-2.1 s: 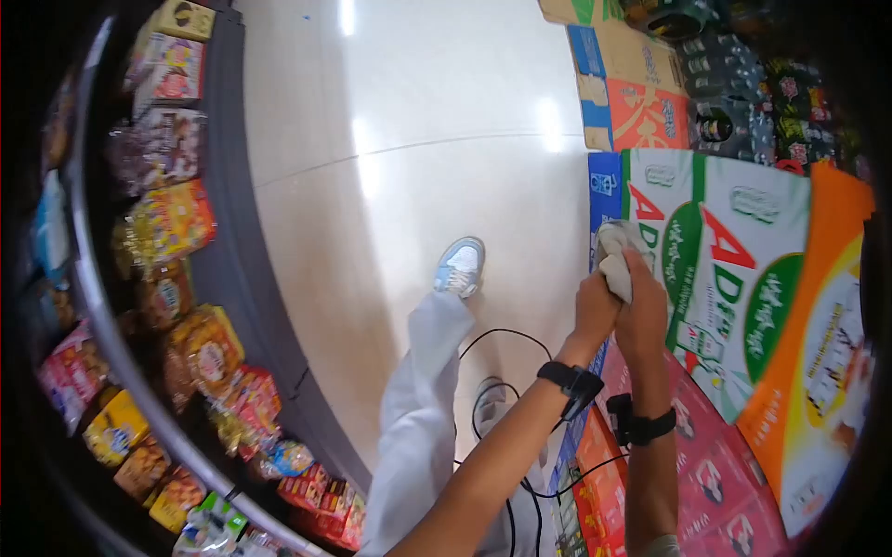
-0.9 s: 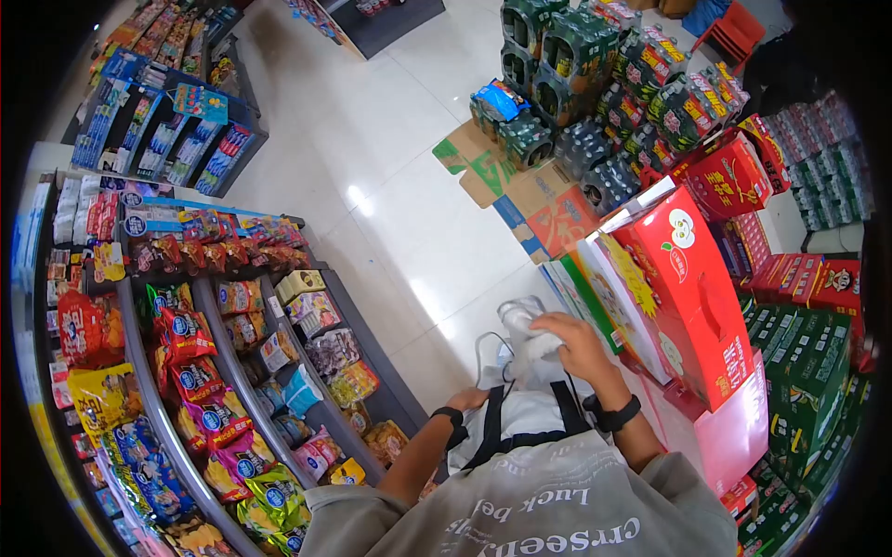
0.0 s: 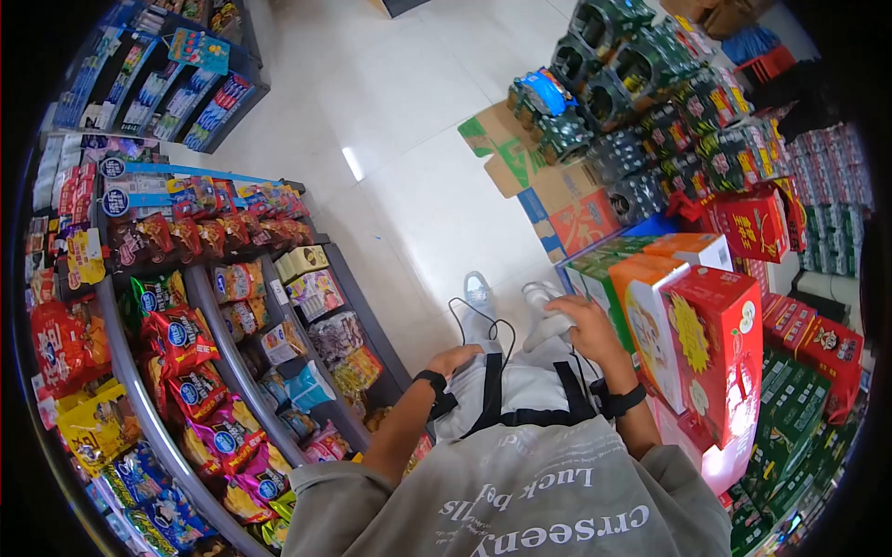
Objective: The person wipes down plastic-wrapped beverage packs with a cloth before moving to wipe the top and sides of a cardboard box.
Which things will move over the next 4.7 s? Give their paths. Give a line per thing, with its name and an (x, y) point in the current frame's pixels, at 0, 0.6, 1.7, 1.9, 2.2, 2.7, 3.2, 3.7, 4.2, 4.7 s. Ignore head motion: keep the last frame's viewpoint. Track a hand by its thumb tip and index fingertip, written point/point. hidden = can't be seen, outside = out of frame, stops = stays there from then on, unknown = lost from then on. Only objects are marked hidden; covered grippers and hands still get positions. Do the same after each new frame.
white cleaning cloth: (549, 329) (527, 243) (576, 98) (580, 103) (660, 37) (668, 48) (667, 50) (674, 57) (678, 77) (676, 86)
left hand: (483, 350)/(478, 358) (466, 304)/(458, 317) (559, 107)/(565, 99) (556, 87)/(562, 85) (632, 22)/(650, 17) (649, 46)/(675, 46) (651, 52)/(665, 43) (661, 62)/(665, 49) (668, 77)/(682, 71) (667, 80)/(680, 91)
right hand: (575, 326)/(550, 306) (547, 251)/(526, 224) (604, 110)/(604, 100) (605, 126)/(604, 121) (676, 67)/(679, 61) (676, 76)/(685, 63) (666, 63)/(672, 54) (668, 66)/(679, 60) (659, 86)/(680, 84) (651, 99)/(675, 99)

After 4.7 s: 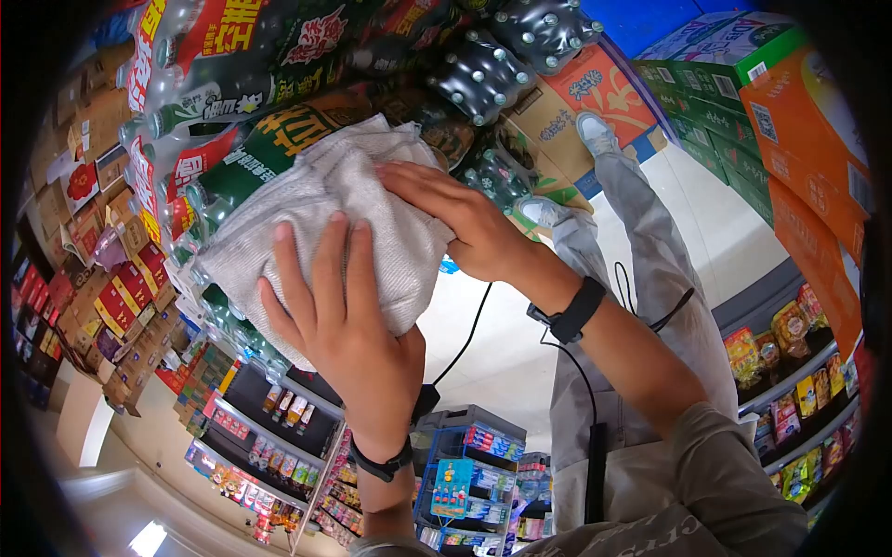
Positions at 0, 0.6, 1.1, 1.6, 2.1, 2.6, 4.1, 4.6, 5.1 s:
white cleaning cloth: (341, 216) (335, 216) (309, 176) (340, 180) (422, 180) (568, 245) (489, 79) (468, 65) (494, 81)
left hand: (375, 300)/(360, 226) (403, 276)/(377, 209) (399, 220)/(348, 149) (415, 249)/(350, 169) (489, 157)/(469, 133) (539, 225)/(527, 211) (497, 121)/(486, 97) (478, 90)/(461, 75) (506, 116)/(496, 94)
right hand: (440, 230)/(381, 175) (449, 223)/(393, 164) (374, 196)/(344, 142) (376, 229)/(328, 160) (475, 182)/(465, 177) (569, 222)/(562, 217) (524, 97)/(504, 81) (486, 80)/(475, 60) (507, 103)/(499, 83)

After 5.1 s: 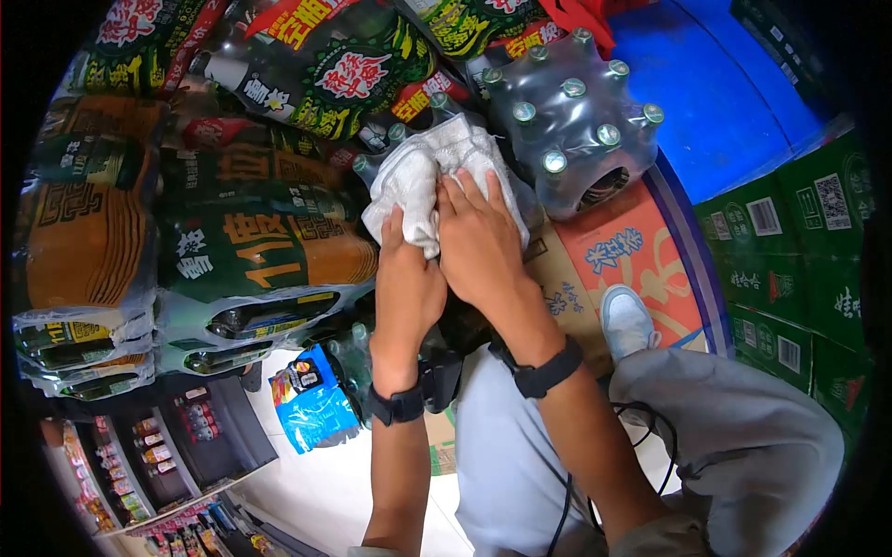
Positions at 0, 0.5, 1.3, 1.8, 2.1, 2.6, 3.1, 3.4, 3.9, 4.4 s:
white cleaning cloth: (432, 174) (431, 159) (403, 157) (433, 164) (412, 166) (431, 149) (451, 178) (483, 178) (481, 213) (497, 263)
left hand: (431, 246)/(429, 199) (422, 233)/(426, 182) (439, 219)/(399, 184) (477, 218)/(460, 190) (446, 224)/(415, 197) (435, 208)/(437, 155) (381, 200)/(397, 161) (425, 198)/(472, 171) (430, 243)/(459, 226) (479, 271)/(472, 267)
right hand: (445, 225)/(446, 183) (448, 209)/(447, 169) (426, 178)/(419, 138) (471, 183)/(448, 149) (439, 184)/(415, 150) (473, 186)/(447, 150) (514, 224)/(472, 187) (517, 231)/(492, 186) (532, 238)/(516, 202) (521, 277)/(500, 251)

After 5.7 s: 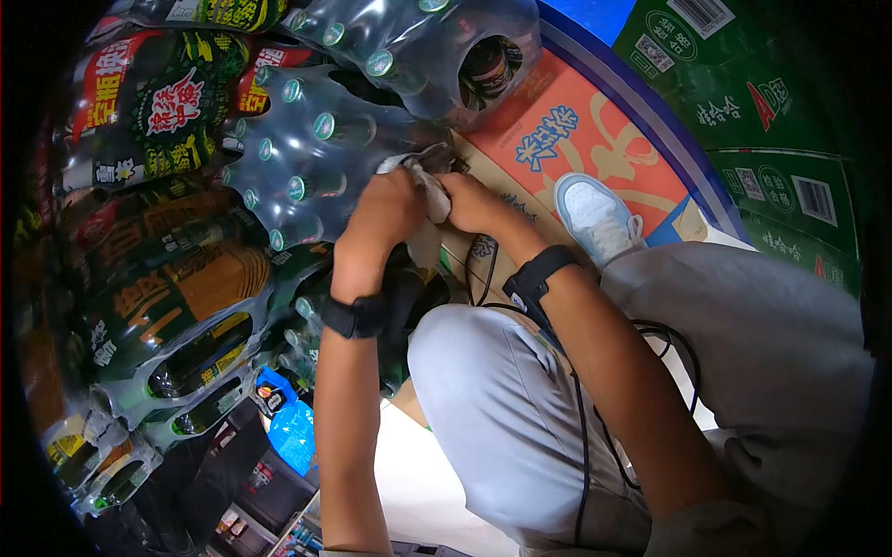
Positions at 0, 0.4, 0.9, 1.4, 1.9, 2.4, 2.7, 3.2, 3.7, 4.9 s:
white cleaning cloth: (426, 195) (365, 195) (447, 194) (404, 26) (395, 69) outside outside outside outside outside
left hand: (413, 191)/(406, 190) (351, 180)/(338, 191) (435, 173)/(421, 182) (396, 98)/(397, 56) (435, 118)/(445, 98) (259, 3)/outside (402, 19)/outside (393, 14)/outside (411, 7)/outside (391, 27)/outside
right hand: (427, 199)/(413, 187) (375, 162)/(342, 132) (465, 166)/(445, 146) (461, 77)/(418, 35) (508, 121)/(469, 98) unknown

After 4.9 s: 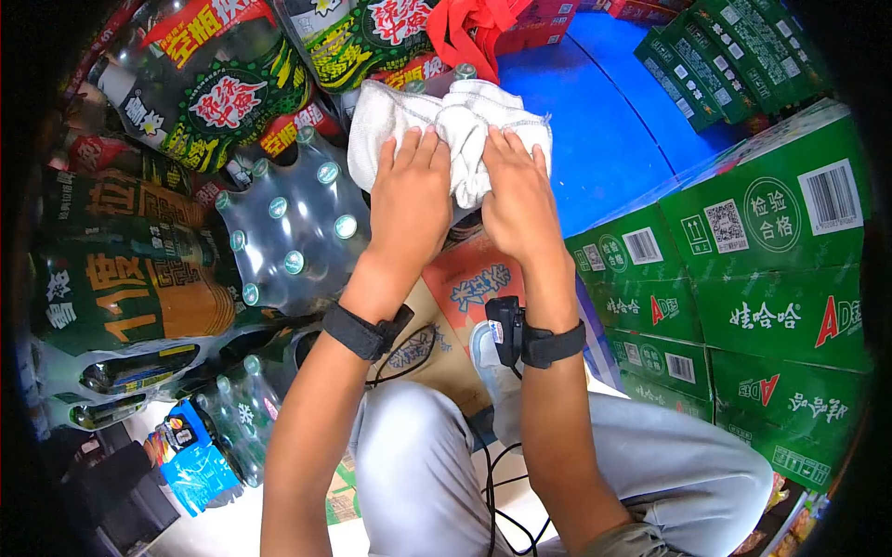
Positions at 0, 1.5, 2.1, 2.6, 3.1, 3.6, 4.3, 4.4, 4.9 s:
white cleaning cloth: (457, 132) (444, 140) (455, 157) (473, 218) (513, 157) (500, 166) (510, 155) (510, 160) (507, 172)
left hand: (439, 177)/(439, 144) (428, 209)/(453, 150) (441, 214)/(464, 165) (478, 270)/(481, 238) (534, 203)/(555, 166) (535, 224)/(563, 194) (501, 197)/(531, 158) (509, 193)/(538, 155) (517, 230)/(527, 196)
right hand: (494, 187)/(488, 138) (519, 171)/(512, 129) (485, 216)/(494, 180) (485, 249)/(488, 255) (531, 192)/(533, 173) (517, 212)/(532, 192) (524, 208)/(527, 178) (521, 210)/(524, 177) (524, 211)/(531, 203)

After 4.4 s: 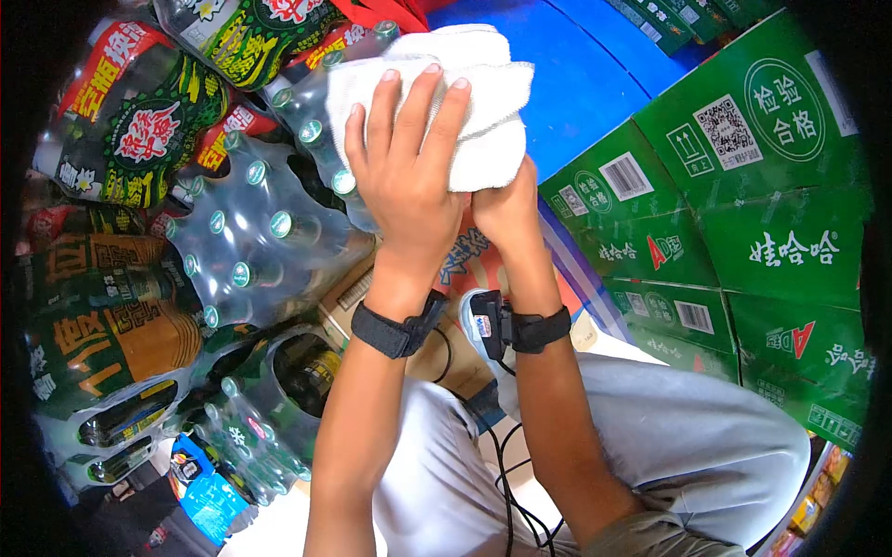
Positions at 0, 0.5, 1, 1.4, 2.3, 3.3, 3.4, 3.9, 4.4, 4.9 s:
white cleaning cloth: (443, 106) (452, 123) (443, 117) (466, 154) (345, 110) (317, 108) (288, 11) (351, 102) (369, 99) (339, 109)
left hand: (446, 143)/(468, 91) (476, 186)/(479, 145) (478, 173)/(481, 122) (457, 194)/(465, 144) (258, 137)/(272, 92) (236, 170)/(243, 137) (167, 97)/(180, 42) (298, 167)/(322, 122) (355, 188)/(357, 119) (337, 202)/(316, 136)
right hand: (473, 162)/(468, 124) (481, 163)/(490, 152) (473, 154)/(481, 129) (493, 170)/(492, 146) (415, 96)/(414, 70) (422, 46)/(380, 33) outside (401, 123)/(377, 67) (440, 148)/(393, 97) (384, 158)/(351, 117)

